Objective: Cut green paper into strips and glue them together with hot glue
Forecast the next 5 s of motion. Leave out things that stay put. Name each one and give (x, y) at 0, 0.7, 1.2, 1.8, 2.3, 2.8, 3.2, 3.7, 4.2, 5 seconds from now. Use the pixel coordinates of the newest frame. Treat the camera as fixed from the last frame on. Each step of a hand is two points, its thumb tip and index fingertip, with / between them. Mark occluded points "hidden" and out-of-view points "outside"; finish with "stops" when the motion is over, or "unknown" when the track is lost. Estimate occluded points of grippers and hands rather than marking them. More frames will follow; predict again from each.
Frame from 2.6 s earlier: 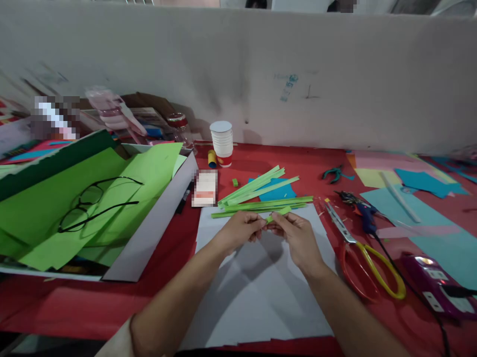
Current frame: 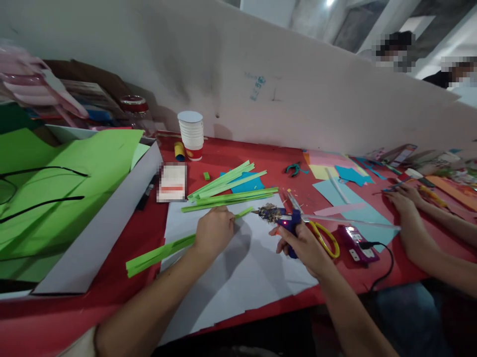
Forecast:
folded green paper strip bundle: (188, 242) (189, 241) (188, 241) (189, 240) (189, 240) (189, 243) (187, 234) (194, 228) (192, 230) (188, 237)
blue hot glue gun: (288, 221) (273, 219) (280, 213) (317, 200) stops
right hand: (277, 227)/(276, 228) (265, 225)/(267, 228) (270, 219)/(274, 221) (312, 193)/(313, 199) (258, 214)/(247, 211) (262, 218)/(247, 209) (268, 217)/(252, 205) (263, 220)/(246, 213) (255, 224)/(240, 217) (255, 225)/(240, 218)

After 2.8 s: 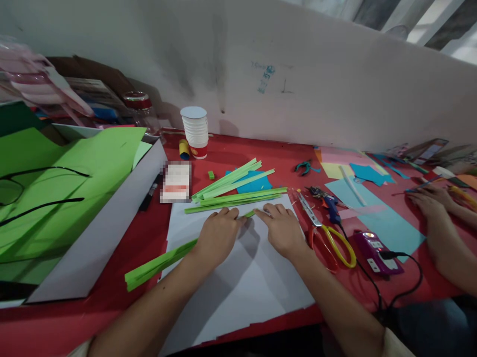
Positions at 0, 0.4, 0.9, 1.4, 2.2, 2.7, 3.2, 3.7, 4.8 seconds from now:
folded green paper strip bundle: (192, 246) (189, 238) (197, 230) (195, 233) (190, 240) (192, 240) (227, 228) (223, 229) (216, 213)
left hand: (232, 225)/(244, 221) (233, 222)/(244, 225) (238, 224)/(246, 227) (236, 222)/(239, 229) (233, 225)/(241, 229) (233, 225)/(244, 228) (216, 233)/(226, 232) (212, 234)/(223, 233) (200, 213)/(194, 203)
right hand: (268, 221)/(253, 210) (275, 220)/(258, 207) (271, 224)/(252, 215) (261, 228)/(245, 220) (262, 229)/(245, 221) (249, 227)/(243, 229) (249, 229)/(249, 233) (241, 235)/(234, 230) (226, 223)/(226, 227)

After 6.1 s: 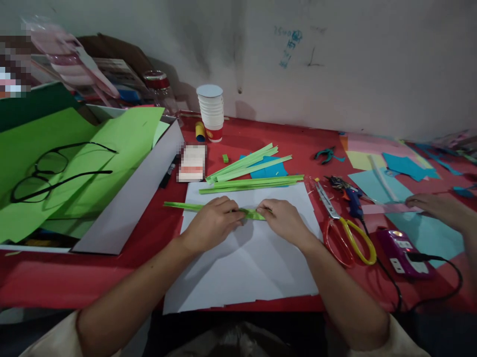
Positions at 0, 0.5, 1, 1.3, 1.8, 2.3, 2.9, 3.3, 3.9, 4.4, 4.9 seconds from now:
folded green paper strip bundle: (246, 213) (214, 206) (213, 210) (217, 217) (220, 216) (245, 216) (240, 216) (247, 216) (216, 219) stops
left hand: (240, 218)/(244, 217) (243, 218)/(244, 222) (245, 219)/(244, 222) (243, 234)/(248, 227) (248, 248)/(258, 228) (239, 219)/(243, 221) (234, 222)/(255, 220) (236, 225)/(265, 220) (242, 225)/(272, 220) (240, 226)/(269, 217) (245, 226)/(266, 218)
right hand: (260, 209)/(257, 214) (259, 209)/(257, 215) (255, 209)/(254, 214) (255, 211)/(253, 213) (262, 214)/(259, 216) (263, 215)/(259, 216) (278, 215)/(274, 215) (278, 213)/(275, 214) (286, 220)/(278, 216) (289, 236)/(278, 222) (276, 216)/(270, 214)

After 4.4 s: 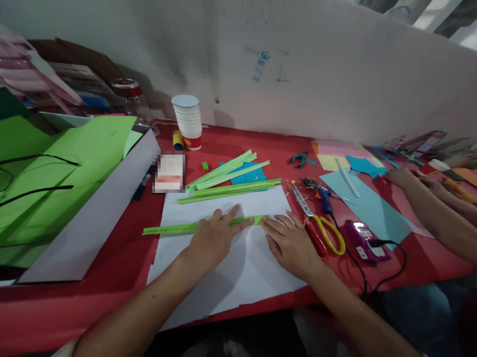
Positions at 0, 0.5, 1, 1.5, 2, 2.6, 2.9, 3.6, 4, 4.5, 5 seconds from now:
folded green paper strip bundle: (196, 228) (193, 227) (228, 224) (229, 226) (227, 226) (227, 221) (227, 218) (226, 209) (230, 195) (223, 201) (222, 198)
left hand: (222, 233)/(250, 220) (226, 231)/(247, 222) (220, 223)/(227, 222) (217, 235)/(228, 231) (207, 233)/(226, 227) (217, 226)/(228, 224) (219, 231)/(225, 220) (213, 209)/(219, 215) (227, 203)/(230, 200) (216, 188)/(216, 192) (221, 193)/(222, 193)
right hand: (269, 237)/(258, 225) (256, 219)/(250, 217) (252, 222)/(247, 221) (260, 230)/(249, 224) (265, 229)/(252, 222) (239, 227)/(231, 225) (241, 220)/(237, 221) (234, 209)/(229, 214) (246, 200)/(239, 204) (229, 205)/(226, 209) (233, 202)/(232, 212)

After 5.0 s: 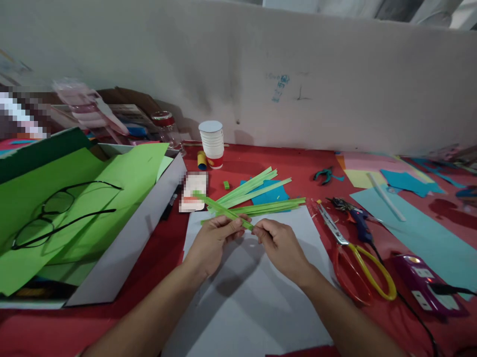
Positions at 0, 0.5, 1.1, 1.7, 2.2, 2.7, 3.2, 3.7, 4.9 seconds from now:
folded green paper strip bundle: (246, 224) (219, 210) (225, 211) (238, 222) (240, 216) (236, 221) (248, 218) (252, 232) (253, 237)
left hand: (246, 219)/(245, 218) (214, 201)/(209, 204) (214, 201)/(207, 204) (232, 212)/(226, 217) (222, 208)/(217, 208) (208, 201)/(199, 206) (168, 185)/(197, 184) (236, 235)/(239, 238) (239, 245)/(244, 253)
right hand: (256, 228)/(255, 239) (262, 226)/(262, 239) (273, 229)/(269, 240) (251, 229)/(252, 242) (268, 225)/(259, 228) (261, 230)/(261, 241) (272, 224)/(265, 228) (266, 228)/(264, 232) (301, 225)/(296, 226)

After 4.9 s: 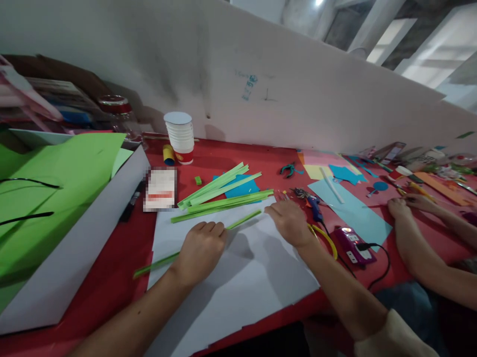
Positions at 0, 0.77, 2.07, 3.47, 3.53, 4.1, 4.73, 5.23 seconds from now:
blue hot glue gun: (314, 204) (314, 207) (264, 232) (272, 223) (272, 223) (279, 219) (281, 216) (267, 224)
left hand: (214, 236)/(219, 243) (221, 231)/(226, 233) stops
right hand: (270, 212)/(265, 213) (308, 206)/(312, 207) (261, 240)/(260, 227) (268, 232)/(268, 219) (269, 231)/(269, 219) (276, 227)/(277, 212) (279, 224)/(280, 213) (267, 232)/(268, 221)

